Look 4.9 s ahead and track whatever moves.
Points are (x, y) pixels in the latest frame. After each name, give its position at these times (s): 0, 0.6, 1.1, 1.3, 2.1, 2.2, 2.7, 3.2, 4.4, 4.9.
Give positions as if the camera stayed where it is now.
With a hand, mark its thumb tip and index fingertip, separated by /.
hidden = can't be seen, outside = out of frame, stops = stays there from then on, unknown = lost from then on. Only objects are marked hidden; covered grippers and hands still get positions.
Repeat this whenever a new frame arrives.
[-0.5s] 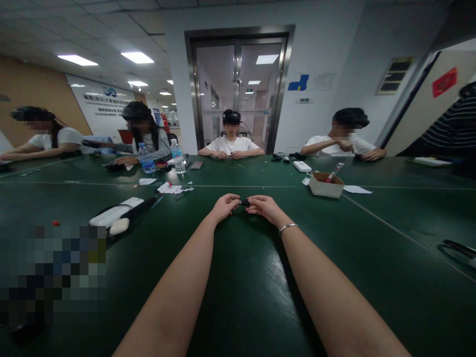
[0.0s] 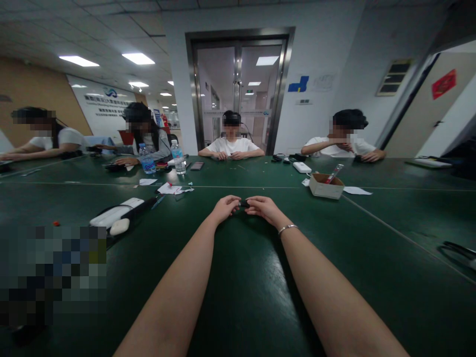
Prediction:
right hand: (251, 202)/(249, 200) (249, 203)/(249, 201) (250, 203)/(249, 200) (250, 203)/(249, 200) (251, 203)/(249, 200) (251, 203)/(249, 200) (251, 203)/(249, 200) (251, 204)/(249, 200) (247, 214)/(246, 204) (245, 212)/(245, 207)

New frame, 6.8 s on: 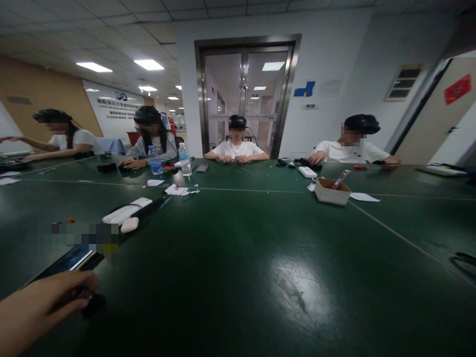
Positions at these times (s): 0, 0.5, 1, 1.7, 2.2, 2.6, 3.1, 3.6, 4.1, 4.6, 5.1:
small black part with a silver metal end: hidden (225, 228) (244, 206) stops

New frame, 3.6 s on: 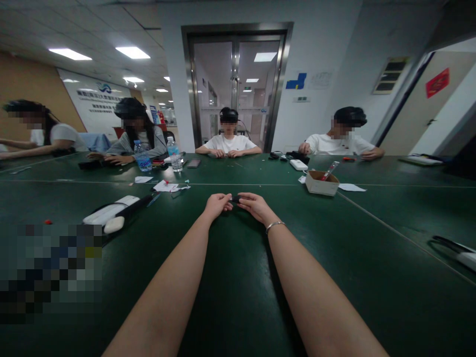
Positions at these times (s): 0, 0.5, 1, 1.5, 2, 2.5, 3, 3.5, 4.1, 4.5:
left hand: (234, 195)/(233, 200) (234, 194)/(233, 202) (233, 192)/(233, 204) (234, 193)/(234, 203) (235, 195)/(233, 203) (233, 193)/(232, 204) (227, 191)/(228, 202) (225, 189)/(224, 199) (237, 195)/(235, 202) (236, 195)/(236, 195)
right hand: (242, 201)/(242, 195) (242, 202)/(241, 195) (241, 203)/(241, 195) (240, 199)/(241, 196) (241, 198)/(242, 197) (240, 202)/(241, 195) (237, 203)/(237, 194) (235, 199)/(228, 196) (244, 197)/(243, 197) (246, 197)/(245, 197)

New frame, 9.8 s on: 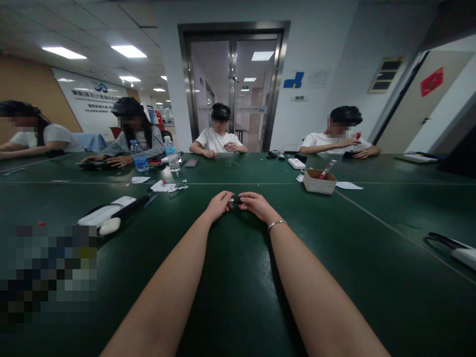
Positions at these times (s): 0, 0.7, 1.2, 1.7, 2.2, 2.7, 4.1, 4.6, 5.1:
small black part with a silver metal end: (237, 200) (237, 201) (237, 201) (237, 200) (237, 200) (236, 200) hidden (247, 207) (237, 200)

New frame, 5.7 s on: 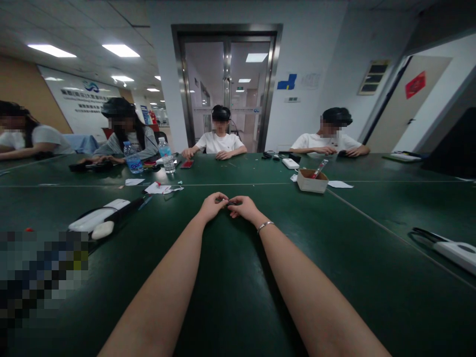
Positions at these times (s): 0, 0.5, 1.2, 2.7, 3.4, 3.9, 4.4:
right hand: (231, 208)/(230, 204) (235, 204)/(234, 197) stops

